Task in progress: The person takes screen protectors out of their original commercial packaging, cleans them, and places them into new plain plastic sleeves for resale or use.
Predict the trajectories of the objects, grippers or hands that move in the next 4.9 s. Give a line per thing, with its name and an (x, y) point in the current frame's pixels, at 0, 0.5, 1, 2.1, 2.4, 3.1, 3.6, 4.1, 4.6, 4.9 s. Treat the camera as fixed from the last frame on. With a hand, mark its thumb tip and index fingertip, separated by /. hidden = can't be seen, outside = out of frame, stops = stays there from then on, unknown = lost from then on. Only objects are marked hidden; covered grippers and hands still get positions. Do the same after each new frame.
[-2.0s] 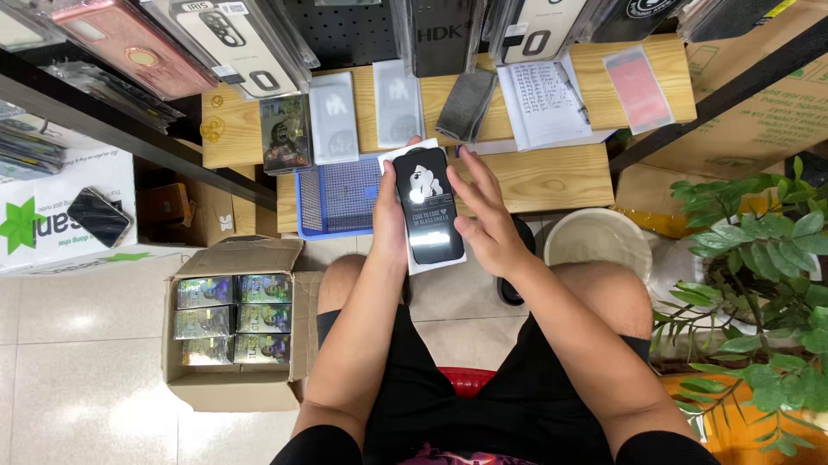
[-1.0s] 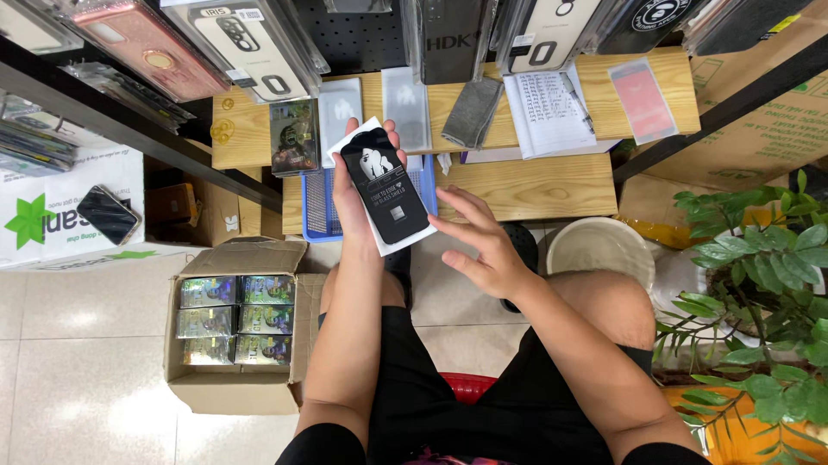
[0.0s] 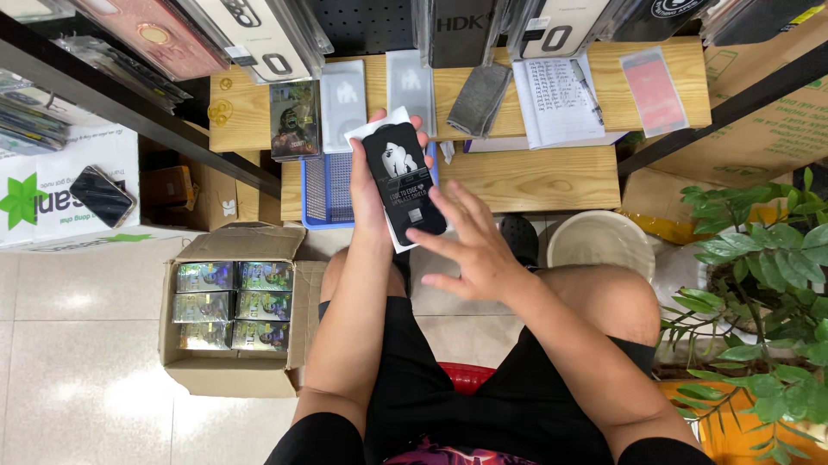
black screen protector with gorilla print: (404, 185) (395, 177) (396, 180) (397, 180) (399, 181) (445, 202) (477, 232) (447, 198) (457, 210) (429, 196)
translucent white plastic sleeve: (395, 185) (391, 181) (395, 183) (397, 185) (400, 186) (428, 205) (459, 226) (432, 202) (439, 210) (410, 193)
left hand: (353, 137)/(385, 110) (343, 141)/(370, 117) (349, 155)/(374, 132) (349, 148)/(377, 128) (348, 149)/(375, 128) (431, 159)/(442, 141) (480, 196)/(481, 166) (429, 162)/(431, 148) (437, 151)/(470, 150) (395, 142)/(451, 130)
right hand: (421, 279)/(405, 237) (451, 230)/(469, 244) (419, 252)/(419, 213) (436, 252)/(429, 214) (425, 262)/(417, 227) (450, 252)/(429, 215) (493, 204)/(474, 165) (463, 248)/(439, 225) (477, 222)/(466, 169) (427, 284)/(401, 243)

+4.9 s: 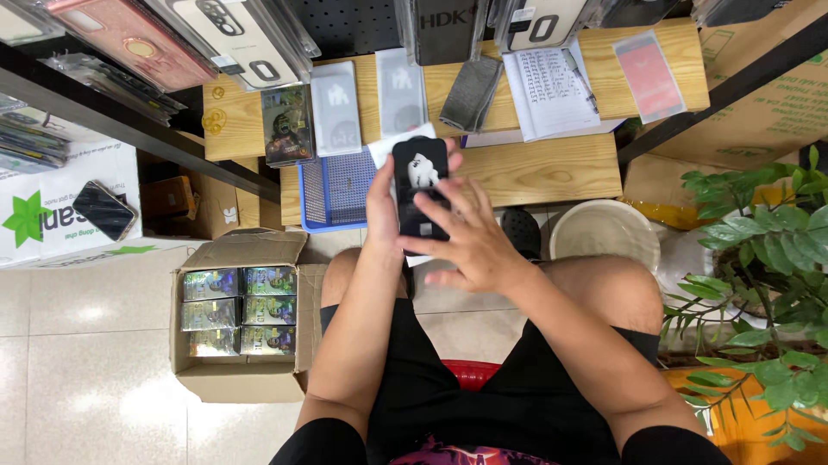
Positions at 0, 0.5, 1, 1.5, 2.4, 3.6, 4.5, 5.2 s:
black screen protector with gorilla print: (423, 196) (458, 223) (446, 212) (466, 217) (454, 212) (455, 218) (410, 192) (398, 187)
translucent white plastic sleeve: (404, 194) (452, 220) (434, 208) (455, 218) (444, 209) (440, 214) (391, 190) (376, 179)
left hand: (385, 144)/(442, 128) (451, 170)/(466, 174) (422, 148)/(463, 150) (446, 170)/(462, 165) (424, 157)/(472, 159) (438, 162)/(471, 159) (365, 144)/(418, 131) (354, 147)/(410, 134)
right hand: (424, 285)/(396, 245) (473, 213)/(456, 162) (438, 247)/(417, 202) (485, 196)/(474, 144) (509, 161)/(508, 175) (461, 216)/(456, 159) (434, 266)/(412, 216) (410, 295)/(386, 254)

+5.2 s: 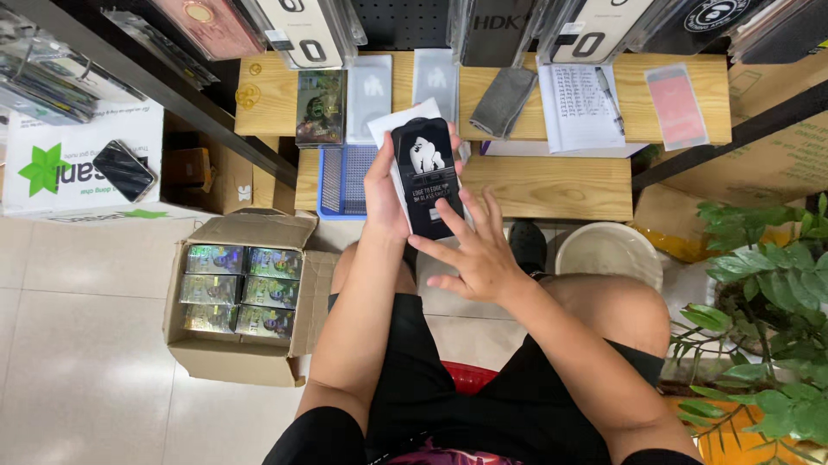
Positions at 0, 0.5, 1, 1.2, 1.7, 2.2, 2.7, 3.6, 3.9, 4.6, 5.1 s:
black screen protector with gorilla print: (428, 178) (412, 165) (462, 187) (474, 189) (552, 164) (536, 180) (528, 178) (514, 200) (515, 228) (464, 307) (443, 325)
translucent white plastic sleeve: (409, 168) (401, 163) (442, 186) (454, 190) (417, 175) (465, 204) (473, 208) (450, 207) (418, 264) (407, 303) (376, 311)
left hand: (393, 134)/(448, 129) (366, 126)/(408, 107) (435, 148)/(464, 135) (453, 154)/(460, 141) (397, 144)/(412, 127) (477, 167)/(497, 167) (473, 172)/(489, 179) (447, 167)/(461, 164) (390, 227)/(433, 213) (388, 275)/(405, 264) (335, 283)/(407, 264)
right hand: (427, 285)/(408, 243) (461, 267)/(443, 223) (451, 239)/(491, 172) (462, 226)/(504, 164) (590, 179)/(537, 167) (579, 186)/(513, 180) (565, 184)/(511, 178) (553, 204)/(499, 199) (552, 236)/(495, 227) (505, 303)/(440, 304) (483, 331)/(433, 300)

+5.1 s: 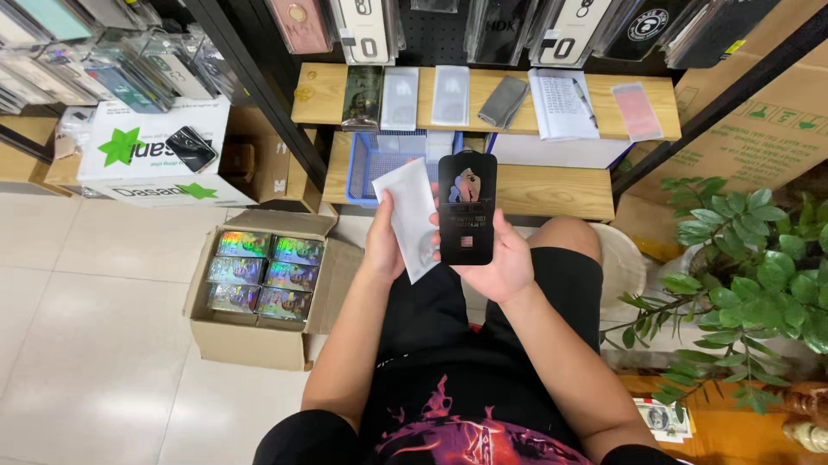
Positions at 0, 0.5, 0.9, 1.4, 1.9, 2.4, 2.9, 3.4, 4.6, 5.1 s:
black screen protector with gorilla print: (467, 208) (465, 216) (469, 214) (473, 223) (453, 222) (450, 248) (459, 261) (438, 240) (456, 274) (447, 263)
translucent white plastic sleeve: (411, 220) (415, 221) (426, 218) (437, 230) (436, 237) (436, 250) (445, 266) (426, 242) (446, 277) (436, 266)
left hand: (383, 189)/(436, 185) (388, 190)/(438, 183) (414, 186)/(431, 176) (421, 197)/(440, 191) (422, 199)/(460, 181) (419, 211)/(463, 188) (431, 219)/(479, 220) (403, 197)/(456, 188) (436, 224)/(478, 232) (425, 222)/(453, 197)
right hand: (497, 210)/(460, 189) (494, 217)/(454, 211) (498, 213)/(457, 213) (498, 224)/(457, 214) (448, 260)/(484, 214) (473, 301)/(475, 251) (448, 284)/(436, 229) (438, 351)/(419, 307) (477, 262)/(478, 206) (437, 314)/(424, 261)

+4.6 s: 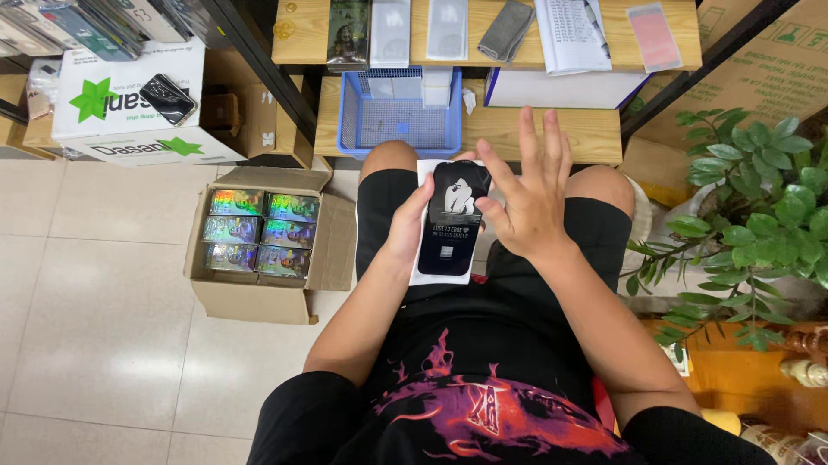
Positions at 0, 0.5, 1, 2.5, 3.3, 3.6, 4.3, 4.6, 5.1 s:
black screen protector with gorilla print: (453, 218) (443, 207) (424, 189) (463, 60) (460, 48) (481, 69) (440, 39) (476, 49) (484, 55)
translucent white plastic sleeve: (442, 222) (432, 211) (412, 195) (456, 64) (453, 53) (469, 74) (426, 45) (462, 57) (475, 63)
grey cleaning cloth: (506, 30) (506, 30) (506, 30) (527, 43) (547, 4) (534, 1) (455, 68) (505, 45) (510, 33)
left hand: (431, 164)/(477, 171) (419, 163)/(449, 135) (388, 147)/(418, 121) (436, 21)/(475, 11) (438, 7)/outside (473, 26)/(498, 26) (415, 2)/outside (462, 13)/(479, 4) (477, 18)/(489, 12)
right hand: (475, 204)/(476, 142) (434, 261)/(418, 206) (441, 290)/(421, 248) (520, 66)/(541, 52) outside (534, 20)/(537, 7) (468, 95)/(450, 80) (502, 37)/(510, 35) (510, 26)/(520, 27)

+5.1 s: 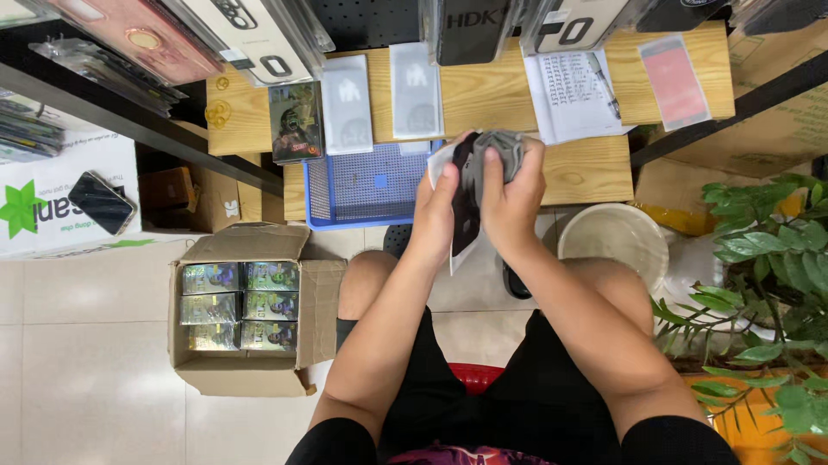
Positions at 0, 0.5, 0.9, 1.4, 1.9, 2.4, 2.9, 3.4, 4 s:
black screen protector with gorilla print: (466, 196) (414, 171) (483, 203) (484, 226) (444, 172) (470, 189) (470, 220) (419, 164) (428, 169)
translucent white plastic sleeve: (454, 207) (402, 189) (471, 216) (470, 224) (417, 196) (450, 206) (458, 222) (398, 197) (410, 192)
grey cleaning cloth: (497, 160) (460, 222) (515, 157) (501, 170) (439, 233) (546, 137) (491, 158) (450, 206) (507, 176)
left hand: (451, 159)/(467, 133) (384, 138)/(397, 118) (473, 163)/(486, 150) (481, 173)/(491, 167) (413, 158)/(422, 115) (448, 158)/(462, 129) (459, 165)/(473, 147) (382, 143)/(424, 116) (393, 141)/(409, 117)
right hand: (496, 147)/(509, 146) (461, 209)/(472, 211) (519, 134)/(531, 144) (499, 155)/(515, 154) (437, 234)/(441, 223) (542, 138)/(552, 146) (474, 187)/(473, 158) (423, 254)/(406, 234) (529, 177)/(521, 167)

